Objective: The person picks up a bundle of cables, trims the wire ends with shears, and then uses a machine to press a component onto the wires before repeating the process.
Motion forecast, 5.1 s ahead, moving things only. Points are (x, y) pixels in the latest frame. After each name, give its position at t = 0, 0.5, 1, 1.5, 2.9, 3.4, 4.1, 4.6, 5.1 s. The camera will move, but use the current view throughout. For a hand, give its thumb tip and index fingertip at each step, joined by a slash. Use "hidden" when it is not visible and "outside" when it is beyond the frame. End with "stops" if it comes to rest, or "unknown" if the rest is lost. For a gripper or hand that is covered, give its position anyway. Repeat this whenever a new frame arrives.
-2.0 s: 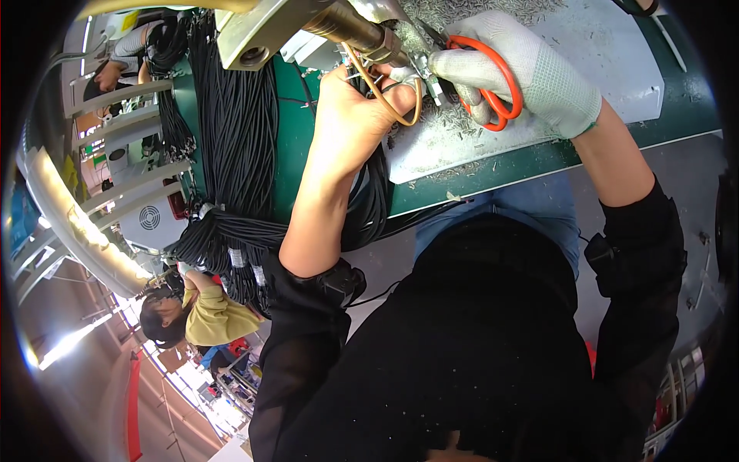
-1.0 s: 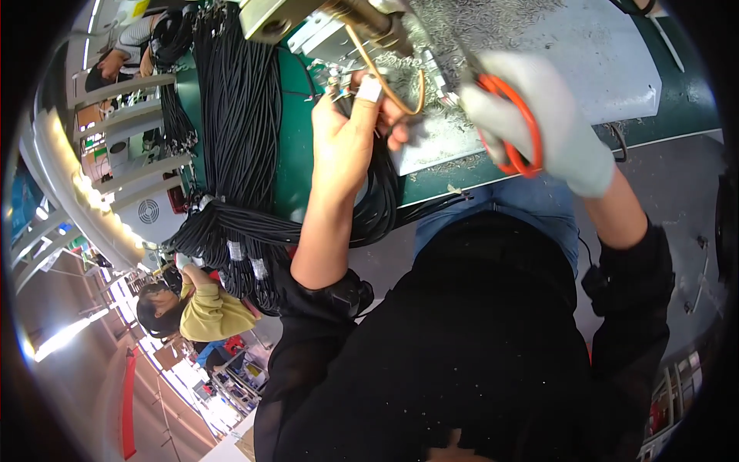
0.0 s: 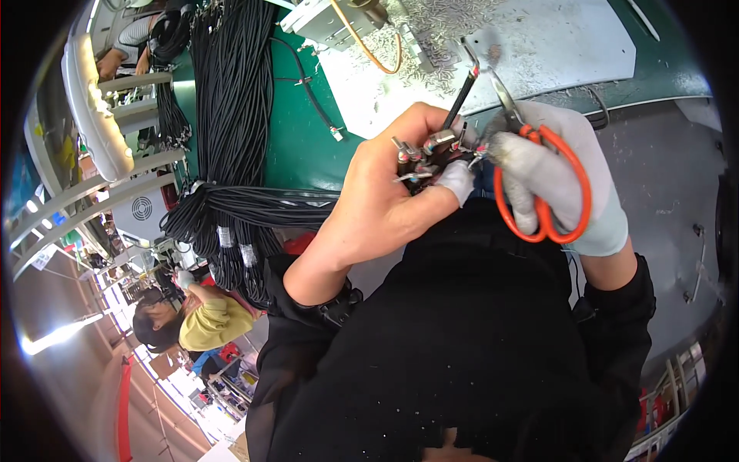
orange-handled shears: (523, 144) (538, 175) (500, 179) (499, 186) (476, 35) (436, 6) (433, 2) (437, 7) (513, 101)
bundle of black cables with metal connectors: (312, 208) (320, 205) (312, 199) (309, 207) (366, 147) (363, 106) (363, 106) (366, 124) (304, 159)
left hand: (458, 178)/(459, 144) (474, 148)/(450, 137) (459, 140)/(438, 113) (458, 152)/(439, 130) (385, 45)/(380, 48) (390, 27)/(381, 33) (390, 25)/(385, 32) (383, 33)/(384, 45) (424, 109)/(427, 97)
right hand: (506, 146)/(504, 165) (541, 127)/(542, 98) (481, 179)/(484, 159) (476, 184)/(479, 165) (441, 30)/(463, 52) (411, 7)/(441, 28) (428, 29)/(419, 20) (413, 13)/(441, 35) (490, 98)/(496, 96)

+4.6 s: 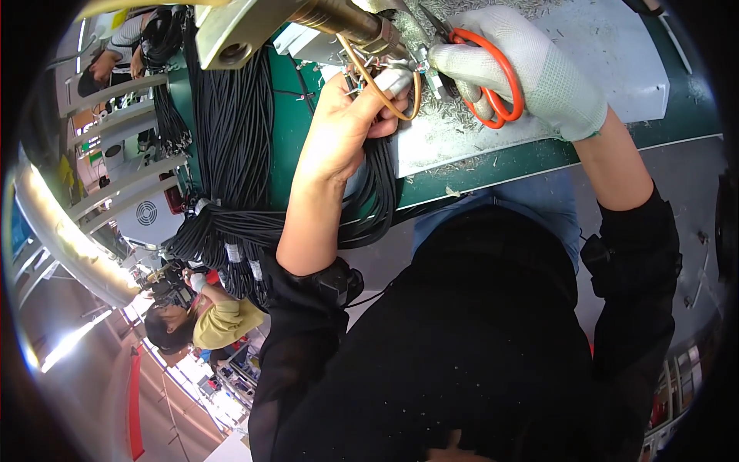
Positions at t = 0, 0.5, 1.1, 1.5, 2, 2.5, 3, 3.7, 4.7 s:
orange-handled shears: (469, 52) (544, 195) (546, 248) (529, 257) (485, 271) (484, 274) (493, 251) (475, 55) (472, 47)
bundle of black cables with metal connectors: (379, 191) (315, 248) (305, 280) (311, 295) (303, 308) (312, 300) (314, 281) (372, 183) (370, 180)
left hand: (398, 76)/(399, 89) (445, 193)/(449, 175) (450, 251)/(458, 229) (455, 266)/(455, 246) (436, 252)/(429, 241) (442, 234)/(432, 218) (440, 204)/(429, 189) (406, 68)/(399, 70) (415, 75)/(406, 66)
right hand: (439, 62)/(470, 88) (520, 188)/(526, 184) (532, 235)/(540, 221) (492, 276)/(499, 265) (481, 250)/(484, 239) (469, 251)/(478, 236) (469, 244)/(472, 244) (455, 85)/(447, 75) (450, 82)/(451, 69)

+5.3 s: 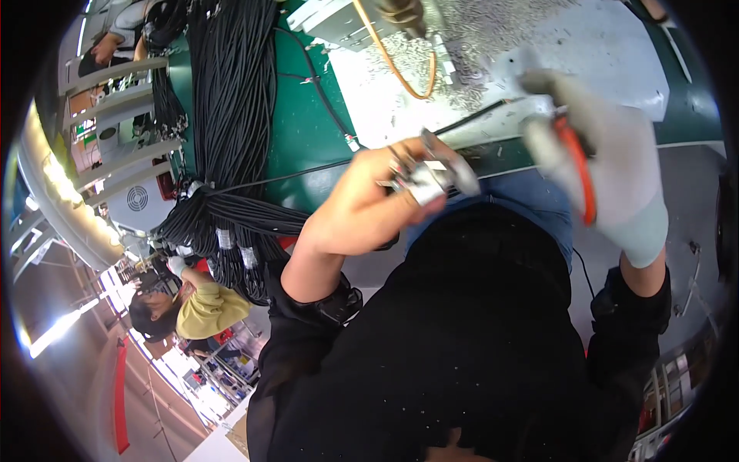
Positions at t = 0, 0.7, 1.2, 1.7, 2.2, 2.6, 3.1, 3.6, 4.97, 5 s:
orange-handled shears: (569, 139) (503, 220) (498, 232) (484, 223) (532, 146) (488, 37) (482, 23) (481, 23) (542, 166) (528, 176)
bundle of black cables with metal connectors: (289, 219) (310, 263) (310, 266) (311, 264) (377, 213) (377, 166) (383, 141) (380, 149) (310, 234) (312, 234)
left hand: (419, 161)/(432, 159) (452, 179)/(434, 169) (458, 195)/(445, 169) (453, 190)/(437, 165) (403, 106)/(398, 108) (401, 42)/(394, 51) (409, 40)/(401, 49) (420, 49)/(405, 48) (455, 180)/(449, 161) (457, 188)/(452, 164)
right hand: (553, 112)/(556, 109) (497, 181)/(509, 165) (478, 225)/(486, 204) (474, 198)/(483, 188) (502, 136)/(515, 154) (456, 34)/(488, 61) (446, 25)/(485, 51) (455, 28)/(475, 49) (539, 124)/(550, 128) (520, 137)/(532, 136)

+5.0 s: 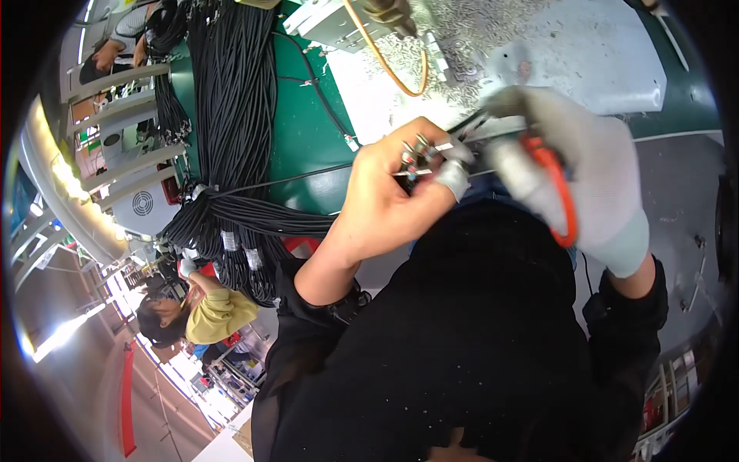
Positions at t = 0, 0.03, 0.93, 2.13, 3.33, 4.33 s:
orange-handled shears: (540, 156) (526, 166) (499, 230) (538, 177) (476, 14) (483, 23)
bundle of black cables with metal connectors: (309, 224) (312, 224) (315, 262) (390, 226) (377, 129) (373, 167)
left hand: (454, 171)/(449, 152) (457, 179)/(451, 156) (458, 199)/(443, 177) (432, 141)/(424, 134) (424, 35)/(417, 30) (427, 52)/(407, 43)
right hand: (536, 113)/(548, 118) (518, 126)/(530, 126) (505, 198)/(504, 182) (501, 168)/(517, 167) (450, 16)/(474, 48) (457, 24)/(491, 64)

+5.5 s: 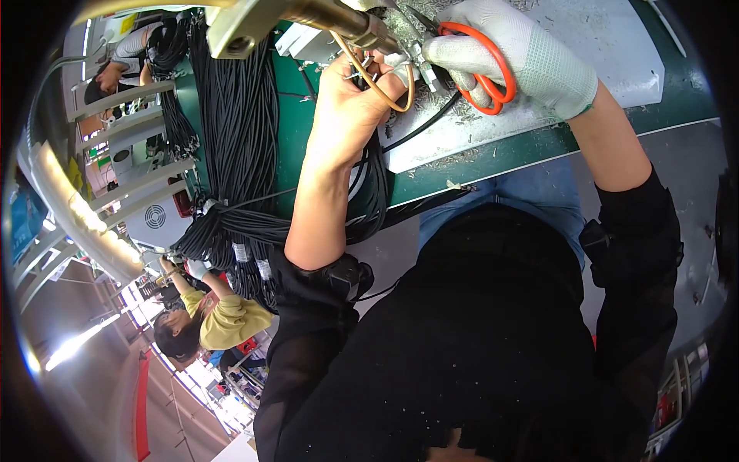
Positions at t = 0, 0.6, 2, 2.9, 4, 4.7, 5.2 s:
orange-handled shears: (460, 42) (519, 215) (551, 241) (528, 262) (489, 230) (486, 221) (495, 224)
bundle of black cables with metal connectors: (369, 194) (321, 269) (351, 310) (338, 298) (319, 274) (326, 275) (329, 279)
left hand: (404, 74)/(387, 72) (440, 223)/(444, 210) (498, 219)/(497, 202) (485, 237)/(483, 218) (442, 189)/(441, 184) (450, 195)/(444, 180) (459, 202)/(453, 184)
right hand: (433, 52)/(470, 85) (504, 189)/(510, 169) (544, 229)/(550, 205) (504, 257)/(507, 230) (488, 214)/(492, 187) (489, 211)/(485, 177) (502, 211)/(497, 181)

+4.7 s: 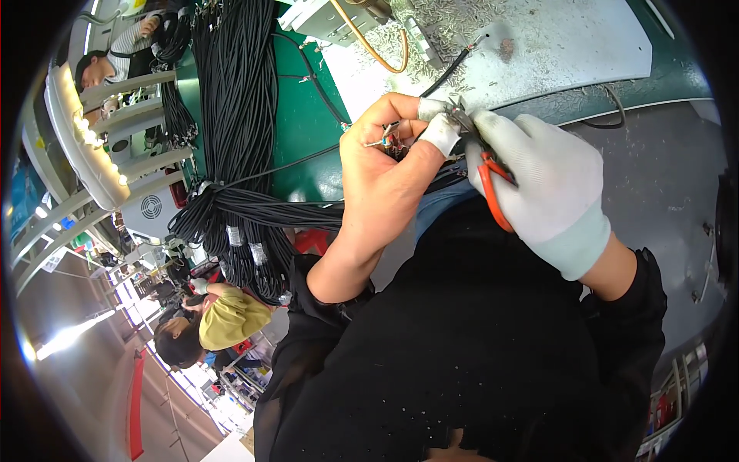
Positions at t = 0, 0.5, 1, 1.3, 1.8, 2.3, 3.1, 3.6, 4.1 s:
orange-handled shears: (486, 164) (496, 166) (511, 76) (450, 0) outside outside outside (519, 99) (508, 144)
bundle of black cables with metal connectors: (316, 216) (320, 219) (376, 170) (372, 137) (360, 119) (365, 132) (371, 132) (300, 186) (310, 202)
left hand: (448, 131)/(441, 116) (457, 136)/(450, 119) (388, 52)/(387, 60) (393, 24)/(390, 34) (404, 26)/(394, 19) (408, 30)/(398, 17) (408, 23)/(402, 24) (403, 107)/(393, 89) (449, 142)/(436, 118)
right hand: (489, 155)/(483, 117) (502, 155)/(494, 120) (488, 78)/(498, 82) (426, 10)/(457, 25) outside/(456, 28) outside/(452, 29) (426, 2)/(450, 30) (494, 78)/(506, 76) (483, 131)/(492, 106)

